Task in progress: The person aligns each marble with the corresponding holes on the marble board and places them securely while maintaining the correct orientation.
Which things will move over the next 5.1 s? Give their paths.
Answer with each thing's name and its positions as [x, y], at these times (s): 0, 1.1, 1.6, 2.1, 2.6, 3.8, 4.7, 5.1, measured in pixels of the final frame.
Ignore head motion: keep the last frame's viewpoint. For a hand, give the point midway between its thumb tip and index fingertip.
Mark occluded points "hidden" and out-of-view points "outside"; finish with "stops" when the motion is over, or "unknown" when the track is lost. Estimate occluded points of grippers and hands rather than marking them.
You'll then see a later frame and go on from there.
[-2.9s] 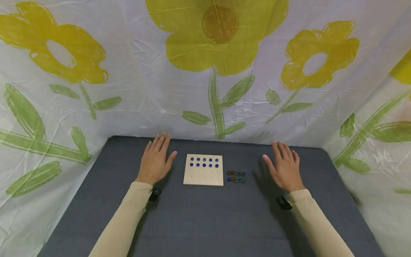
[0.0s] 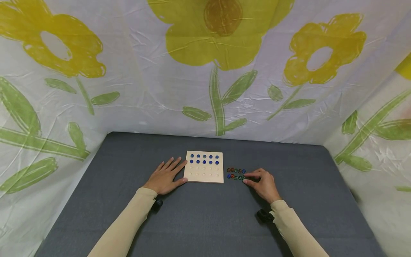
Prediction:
green glass marble: [244, 178] [240, 176] [225, 173] [210, 168] [200, 168] [192, 168] stops
right hand: [240, 178] [236, 175] [221, 171] [207, 168] [197, 166] [189, 166] stops

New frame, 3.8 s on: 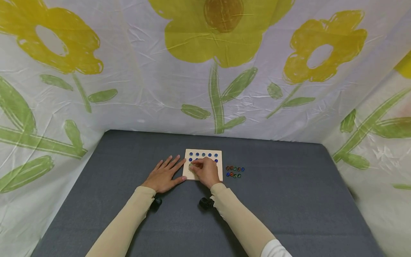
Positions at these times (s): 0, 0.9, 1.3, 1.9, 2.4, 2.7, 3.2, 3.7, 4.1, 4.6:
right hand: [188, 164] [187, 164] [188, 165] [200, 168] [219, 168] [229, 169] [235, 173] stops

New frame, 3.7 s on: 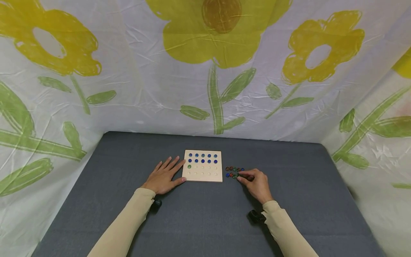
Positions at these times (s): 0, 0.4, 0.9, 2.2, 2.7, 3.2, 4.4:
green glass marble: [238, 176] [239, 176] [239, 175] [210, 168] [202, 167] [197, 166] [195, 167]
right hand: [234, 176] [235, 176] [235, 175] [207, 168] [198, 167] [193, 165] [192, 166]

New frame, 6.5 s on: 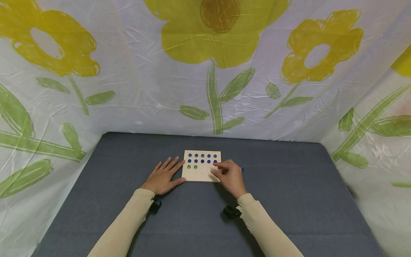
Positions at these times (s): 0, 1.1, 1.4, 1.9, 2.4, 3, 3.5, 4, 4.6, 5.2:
green glass marble: hidden hidden hidden [234, 176] [234, 176] [234, 175] [231, 173] [222, 171] [210, 168] [204, 166]
right hand: [208, 168] [229, 171] [231, 173] [230, 175] [230, 176] [230, 175] [227, 173] [219, 171] [207, 168] [200, 166]

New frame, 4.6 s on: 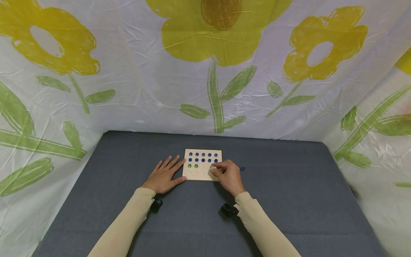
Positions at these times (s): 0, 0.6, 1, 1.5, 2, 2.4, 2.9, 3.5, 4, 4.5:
green glass marble: [211, 167] [205, 166] stops
right hand: [207, 168] [201, 165] [200, 165] [199, 165] [199, 165] [202, 165] [211, 165] [223, 169] [228, 171] [227, 174]

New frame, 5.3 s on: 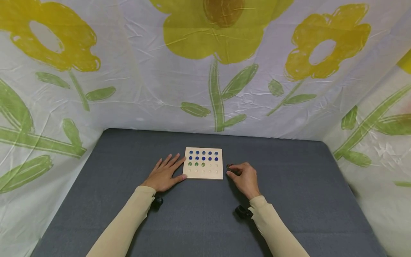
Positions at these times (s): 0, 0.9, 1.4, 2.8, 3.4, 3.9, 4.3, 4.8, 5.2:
reddish-brown glass marble: [228, 170] [213, 165] [210, 165] stops
right hand: [224, 170] [209, 165] [206, 165] [206, 165] [212, 164] [219, 167] [223, 169] stops

